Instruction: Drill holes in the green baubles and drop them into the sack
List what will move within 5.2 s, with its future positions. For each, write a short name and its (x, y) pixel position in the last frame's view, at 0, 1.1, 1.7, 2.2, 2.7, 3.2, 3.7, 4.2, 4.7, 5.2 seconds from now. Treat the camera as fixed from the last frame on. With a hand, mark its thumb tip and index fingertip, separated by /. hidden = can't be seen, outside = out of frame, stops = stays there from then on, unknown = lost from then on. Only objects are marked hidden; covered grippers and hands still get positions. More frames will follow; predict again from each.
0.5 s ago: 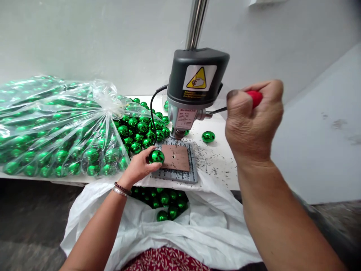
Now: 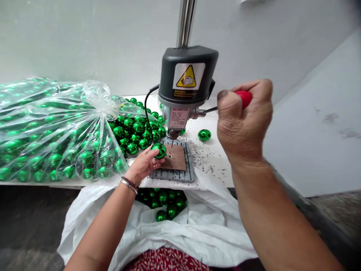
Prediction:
drill press lever with red knob: (244, 99) (242, 100) (235, 125) (227, 139) (229, 135) (244, 90) stops
shiny green bauble: (159, 151) (174, 153) (172, 153) (171, 153) (170, 154) (175, 166) (177, 215) hidden hidden hidden
shiny green bauble: hidden hidden hidden hidden hidden hidden (147, 138) (153, 150) (152, 152) (157, 149)
left hand: (161, 149)/(160, 148) (176, 158)/(171, 145) (175, 158)/(171, 146) (175, 158)/(172, 147) (175, 159)/(173, 149) (148, 158)/(155, 150) (145, 148)/(147, 138) (153, 153)/(154, 142) (157, 157)/(153, 142) (162, 152)/(157, 143)
right hand: (223, 89)/(230, 96) (220, 94)/(231, 98) (219, 116)/(224, 121) (213, 130)/(217, 132) (214, 124)/(219, 126) (221, 87)/(229, 90) (225, 81)/(229, 91) (223, 80)/(230, 90) (223, 81)/(228, 91) (225, 82)/(228, 93)

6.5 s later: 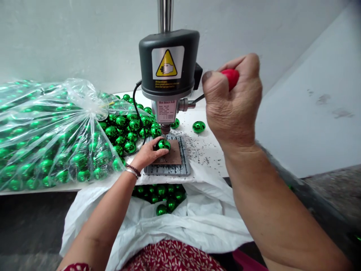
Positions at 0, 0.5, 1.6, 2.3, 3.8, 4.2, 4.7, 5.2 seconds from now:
drill press lever with red knob: (230, 78) (229, 80) (221, 117) (226, 102) (230, 72) (229, 75) (229, 75) (226, 62)
left hand: (168, 151)/(165, 139) (170, 155)/(168, 141) (170, 156)/(169, 145) (170, 156)/(168, 145) (158, 145)/(158, 137) (144, 140)/(152, 144) (161, 148)/(160, 142) (165, 150)/(163, 144)
right hand: (207, 73)/(220, 79) (208, 73)/(218, 82) (205, 110)/(208, 114) (205, 97)/(210, 102) (203, 66)/(212, 74) (204, 71)/(213, 78) (206, 70)/(213, 77) (207, 56)/(212, 69)

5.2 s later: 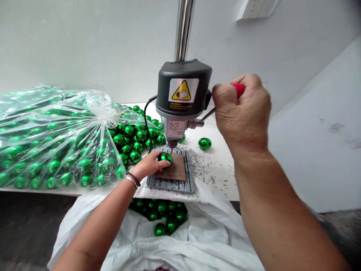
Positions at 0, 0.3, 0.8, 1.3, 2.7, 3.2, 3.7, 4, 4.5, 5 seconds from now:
drill press lever with red knob: (237, 90) (238, 90) (239, 105) (241, 109) (227, 146) (236, 95) (236, 99) (237, 100) (238, 104) (236, 101)
shiny green bauble: (165, 160) (169, 161) (171, 161) (171, 160) (170, 161) (164, 163) (152, 215) (159, 207) hidden hidden
shiny green bauble: hidden hidden hidden hidden hidden hidden hidden (134, 156) (140, 152) (149, 171)
left hand: (170, 163)/(168, 157) (174, 167)/(170, 154) (176, 168)/(172, 154) (175, 168)/(171, 153) (175, 168)/(174, 160) (170, 170)/(169, 161) (149, 206)/(149, 183) (134, 165)/(136, 157) (141, 161)/(141, 148) (154, 171)/(150, 162)
right hand: (219, 84)/(223, 95) (221, 84)/(224, 93) (217, 99)/(224, 104) (219, 103)/(226, 108) (211, 141)/(215, 144) (216, 91)/(223, 99) (214, 95)/(224, 97) (215, 96)/(224, 101) (216, 97)/(224, 102) (219, 97)/(225, 101)

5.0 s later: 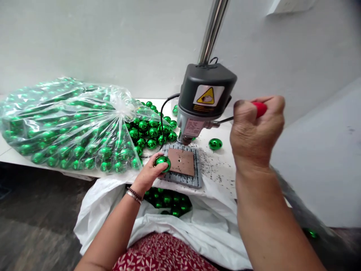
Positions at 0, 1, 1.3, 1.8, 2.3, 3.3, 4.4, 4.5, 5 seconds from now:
drill press lever with red knob: (258, 108) (258, 92) (259, 92) (259, 93) (260, 92) (257, 127) (240, 153) (232, 159) (260, 107)
shiny green bauble: (162, 164) (174, 157) (178, 157) (174, 154) (179, 155) (182, 158) (182, 157) (182, 158) (176, 168)
left hand: (168, 164)/(163, 156) (178, 161)/(174, 152) (180, 163)/(180, 153) (178, 157)/(175, 148) (181, 162)/(181, 151) (185, 166)/(184, 152) (185, 166)/(185, 153) (185, 166)/(185, 153) (178, 180)/(180, 163)
right hand: (243, 103)/(248, 107) (243, 85)/(250, 95) (245, 84)/(251, 94) (245, 86)/(255, 95) (243, 86)/(254, 95) (240, 119)/(246, 125) (225, 146)/(229, 147) (223, 148)/(227, 150) (238, 103)/(246, 106)

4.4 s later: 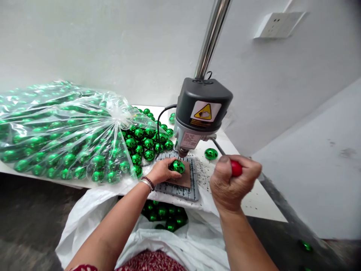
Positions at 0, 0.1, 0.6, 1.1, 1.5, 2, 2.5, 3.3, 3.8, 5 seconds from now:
drill press lever with red knob: (235, 169) (228, 174) (254, 124) (254, 128) (254, 131) (254, 131) (254, 131) (255, 118) (256, 127) (253, 141)
shiny green bauble: (178, 167) (177, 168) (171, 179) hidden hidden hidden hidden hidden hidden hidden
shiny green bauble: hidden hidden hidden hidden (152, 153) (165, 167) (172, 164) (183, 169) stops
left hand: (180, 177)/(180, 163) (180, 177)/(180, 163) (173, 192)/(175, 174) (147, 158)/(151, 152) (152, 160)/(151, 149) (168, 170)/(164, 159) (172, 166)/(165, 157) (179, 175)/(175, 161) (180, 175)/(177, 163) (183, 173)/(179, 160)
right hand: (221, 160)/(225, 162) (219, 162)/(223, 164) (232, 118)/(240, 121) (233, 121)/(241, 124) (234, 123)/(242, 126) (235, 123)/(242, 126) (235, 122)/(242, 127) (234, 111)/(247, 119) (237, 116)/(244, 125) (235, 133)/(242, 137)

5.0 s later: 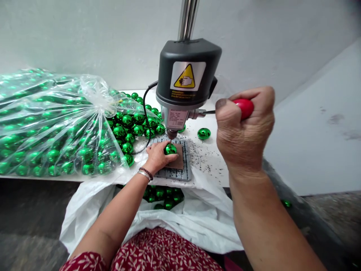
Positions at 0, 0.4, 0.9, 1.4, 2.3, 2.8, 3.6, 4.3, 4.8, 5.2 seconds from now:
drill press lever with red knob: (243, 108) (242, 110) (237, 122) (229, 137) (246, 96) (245, 97) (244, 103) stops
shiny green bauble: (171, 151) (171, 152) (171, 152) (170, 152) (161, 160) (138, 212) hidden hidden hidden hidden
shiny green bauble: hidden hidden hidden hidden hidden hidden (152, 146) (162, 149) (166, 149) (163, 148)
left hand: (176, 156)/(171, 143) (176, 157)/(171, 144) (176, 157)/(171, 145) (176, 157)/(171, 144) (172, 167)/(167, 153) (143, 133)/(146, 126) (150, 141)/(151, 136) (165, 155)/(162, 140) (168, 155)/(166, 141) (167, 150)/(161, 139)
right hand: (223, 102)/(231, 106) (221, 103)/(231, 108) (218, 113)/(224, 119) (214, 127)/(218, 132) (226, 85)/(233, 91) (225, 88)/(231, 93) (225, 93)/(232, 98) (225, 94)/(231, 100) stops

